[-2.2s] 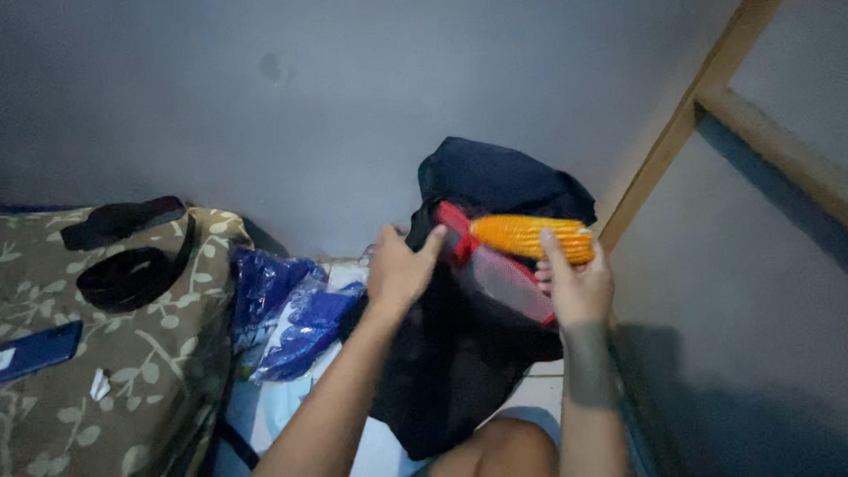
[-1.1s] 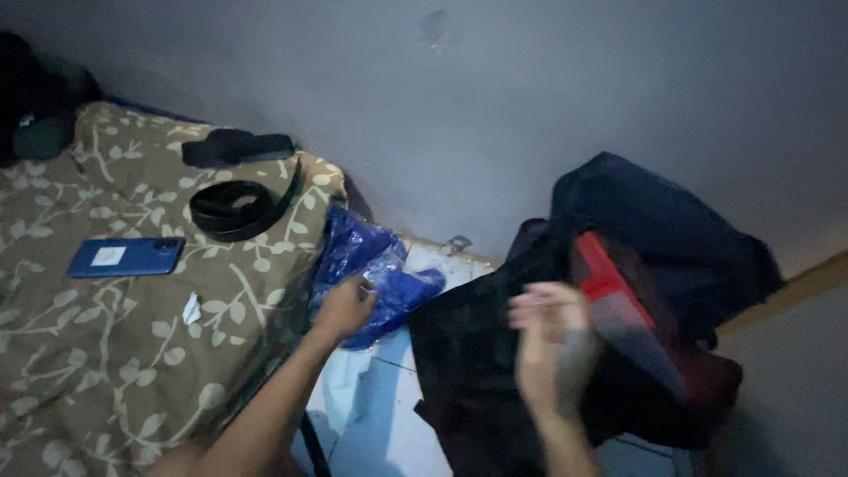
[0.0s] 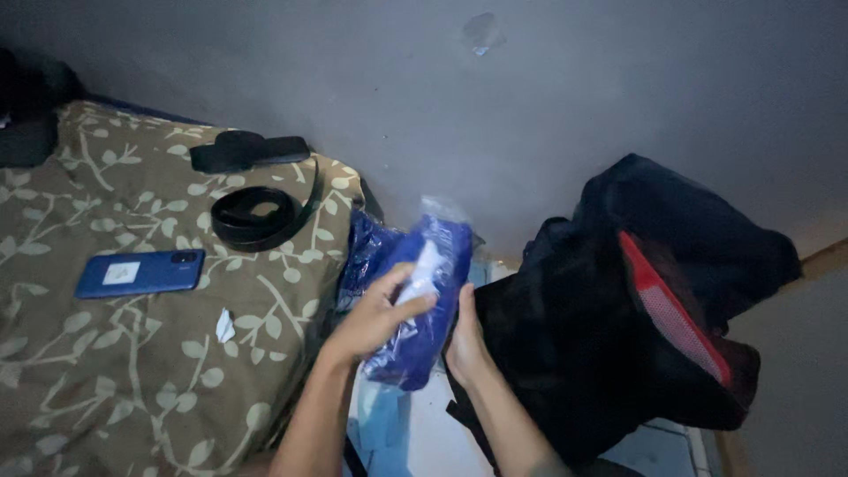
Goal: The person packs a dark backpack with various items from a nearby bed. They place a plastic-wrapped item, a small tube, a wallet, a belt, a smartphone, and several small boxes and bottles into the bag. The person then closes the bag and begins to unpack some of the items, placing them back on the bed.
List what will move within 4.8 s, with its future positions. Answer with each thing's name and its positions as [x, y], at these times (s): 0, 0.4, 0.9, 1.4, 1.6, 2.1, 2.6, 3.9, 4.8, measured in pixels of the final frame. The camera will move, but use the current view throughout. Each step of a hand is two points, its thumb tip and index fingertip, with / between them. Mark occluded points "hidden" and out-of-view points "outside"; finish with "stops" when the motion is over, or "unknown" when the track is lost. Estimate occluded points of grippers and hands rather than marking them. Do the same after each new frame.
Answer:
blue plastic-wrapped packet: [421, 302] [430, 308] [451, 276] [535, 274] [599, 256] [737, 182] [740, 221] hidden hidden
black backpack with red mesh pocket: [603, 351] [603, 351] [603, 351] [603, 351] [603, 351] [603, 351] [595, 288] [604, 329] [604, 329]
left hand: [440, 296]/[444, 274] [387, 266]/[387, 252] [420, 292]/[411, 250] [463, 321]/[477, 246] [504, 309]/[516, 224] [524, 229]/[539, 158] [596, 276]/[613, 211] [375, 269]/[357, 254] [373, 271]/[364, 264]
right hand: [470, 283]/[432, 276] [446, 291]/[431, 274] [448, 270]/[465, 258] [473, 256]/[504, 213] [540, 209]/[549, 191] [613, 177]/[645, 159] [672, 212]/[708, 186] [500, 243]/[499, 236] [409, 317]/[402, 306]

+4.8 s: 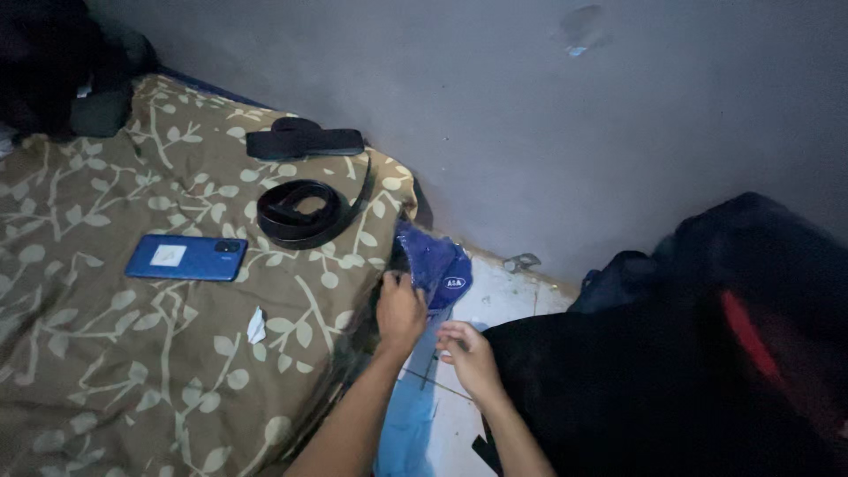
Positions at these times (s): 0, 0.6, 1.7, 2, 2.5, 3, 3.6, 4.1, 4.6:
blue plastic-wrapped packet with logo: [432, 268] [444, 340] [425, 360] [424, 354] [420, 333] [436, 329] [435, 316] [477, 343] outside
left hand: [417, 290]/[409, 280] [436, 299]/[450, 290] [393, 351]/[392, 345] [418, 389]/[417, 372] [405, 358]/[404, 354] [424, 335]/[425, 324] [433, 325]/[430, 310] [468, 353]/[477, 313] [742, 380]/[680, 233]
right hand: [449, 341]/[442, 328] [470, 313]/[462, 267] [451, 372]/[451, 368] [453, 371]/[455, 364] [434, 359]/[436, 344] [438, 328]/[441, 322] [451, 333]/[442, 291] [521, 377]/[505, 312] outside

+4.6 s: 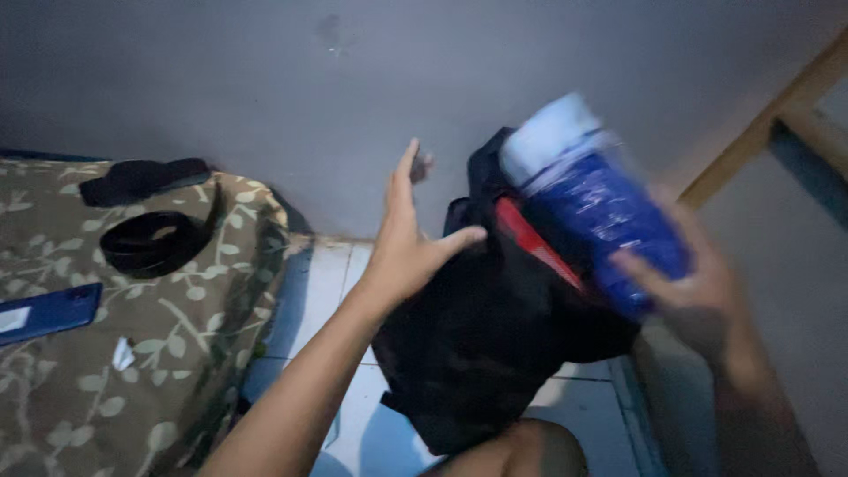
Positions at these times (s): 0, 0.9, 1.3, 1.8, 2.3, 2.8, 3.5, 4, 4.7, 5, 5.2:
small white and yellow tube: hidden hidden hidden hidden hidden [299, 222] [295, 200] [385, 192] [594, 204] [524, 221] [510, 226]
black backpack with red mesh pocket: [490, 331] [502, 329] [514, 299] [514, 299] [514, 299] [514, 299] [514, 299] [514, 299] [514, 299] [496, 297] [497, 300]
left hand: [481, 233]/[413, 143] [533, 298]/[539, 283] [412, 248]/[413, 229] [169, 249]/[164, 241] [289, 289]/[290, 295] [295, 243]/[301, 241] [285, 224]/[286, 207] [374, 217]/[376, 212] [464, 245]/[498, 193] [482, 252]/[492, 237] [480, 258]/[489, 239]
right hand: [616, 254]/[657, 189] [512, 302]/[494, 283] [552, 218]/[549, 211] [346, 257]/[342, 249] [285, 314]/[283, 313] [310, 267]/[313, 247] [309, 257]/[327, 230] [383, 254]/[391, 234] [589, 202]/[600, 193] [518, 229]/[524, 229] [522, 225]/[529, 212]

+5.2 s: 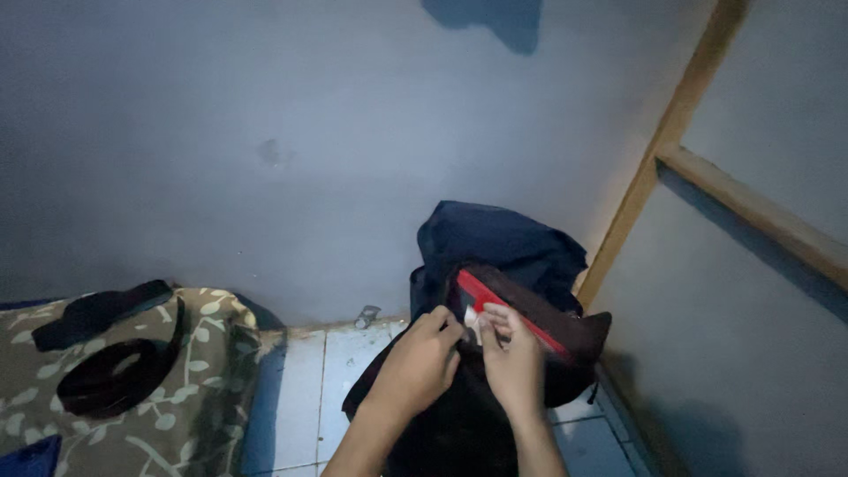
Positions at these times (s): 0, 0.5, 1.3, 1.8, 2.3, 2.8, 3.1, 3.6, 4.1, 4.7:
dark folded fabric belt: [101, 311] [101, 311] [101, 311] [86, 347] [68, 367] outside outside [124, 421] [256, 401] [244, 394]
black backpack with red mesh pocket: [477, 391] [505, 397] stops
left hand: [454, 357]/[458, 339] [300, 374]/[295, 367] [10, 457]/[7, 450] [26, 444]/[29, 438] [39, 440]/[37, 435] outside/[26, 427] outside/[18, 427] [62, 415]/[114, 383] [151, 401]/[82, 356] [246, 377]/[261, 367]
right hand: [482, 321]/[486, 308] [415, 346]/[411, 334] [79, 370]/[78, 351] [64, 380]/[65, 342] [38, 403]/[44, 368] outside outside [120, 465]/[141, 388] [267, 436]/[247, 373] [353, 361]/[338, 327]

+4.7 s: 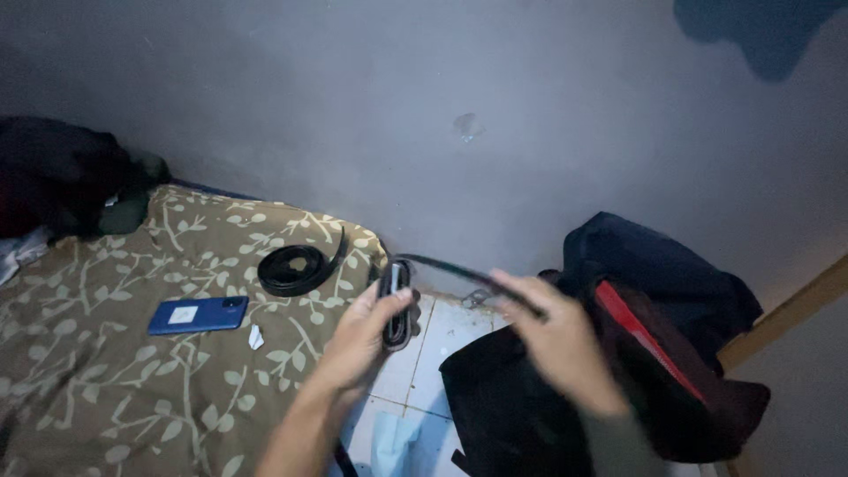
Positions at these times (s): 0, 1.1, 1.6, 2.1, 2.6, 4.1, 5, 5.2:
dark folded fabric belt: [398, 303] [473, 338] [517, 374] [541, 291] [707, 338] hidden hidden hidden
left hand: [406, 290]/[413, 287] [481, 365]/[457, 315] [514, 416]/[528, 375] [558, 299]/[517, 239] [717, 362]/[725, 302] [586, 338]/[588, 316] [309, 269]/[299, 269] [299, 261]/[293, 272]
right hand: [492, 306]/[484, 275] [607, 397]/[553, 349] [567, 341]/[567, 360] [568, 367]/[548, 348] [719, 325]/[682, 300] [670, 332]/[659, 315] [323, 283]/[311, 259] [335, 288]/[323, 258]

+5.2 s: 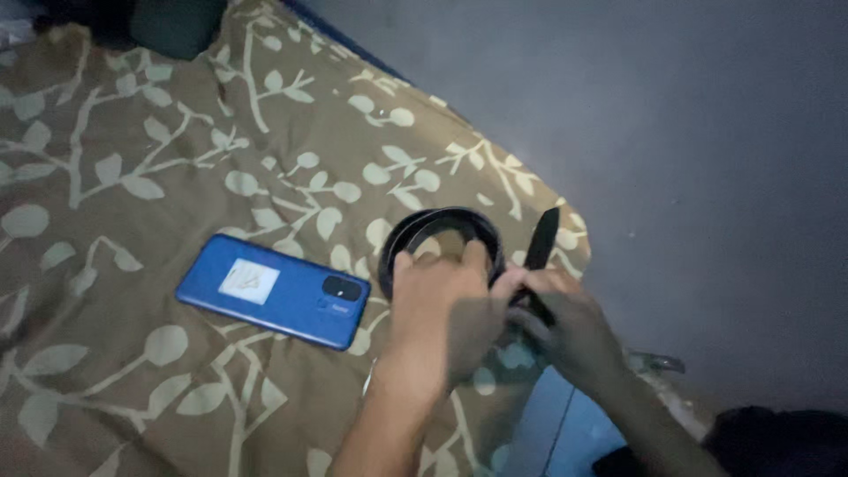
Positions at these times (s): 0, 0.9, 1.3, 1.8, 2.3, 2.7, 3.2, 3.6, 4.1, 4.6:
coiled black leather belt: [441, 258] [442, 271] [440, 273] [447, 282] [466, 301] [467, 310] [659, 428] outside outside outside
left hand: [511, 277]/[476, 276] [510, 280]/[476, 275] [507, 268]/[469, 300] [493, 257]/[460, 292] [540, 303]/[492, 325] [516, 354]/[491, 335] [717, 461]/[695, 426] outside outside unknown
right hand: [512, 319]/[517, 259] [493, 344]/[496, 295] [504, 344]/[520, 274] [566, 359]/[562, 348] [580, 327]/[577, 318] [521, 272]/[488, 224] [743, 436]/[642, 407] outside unknown

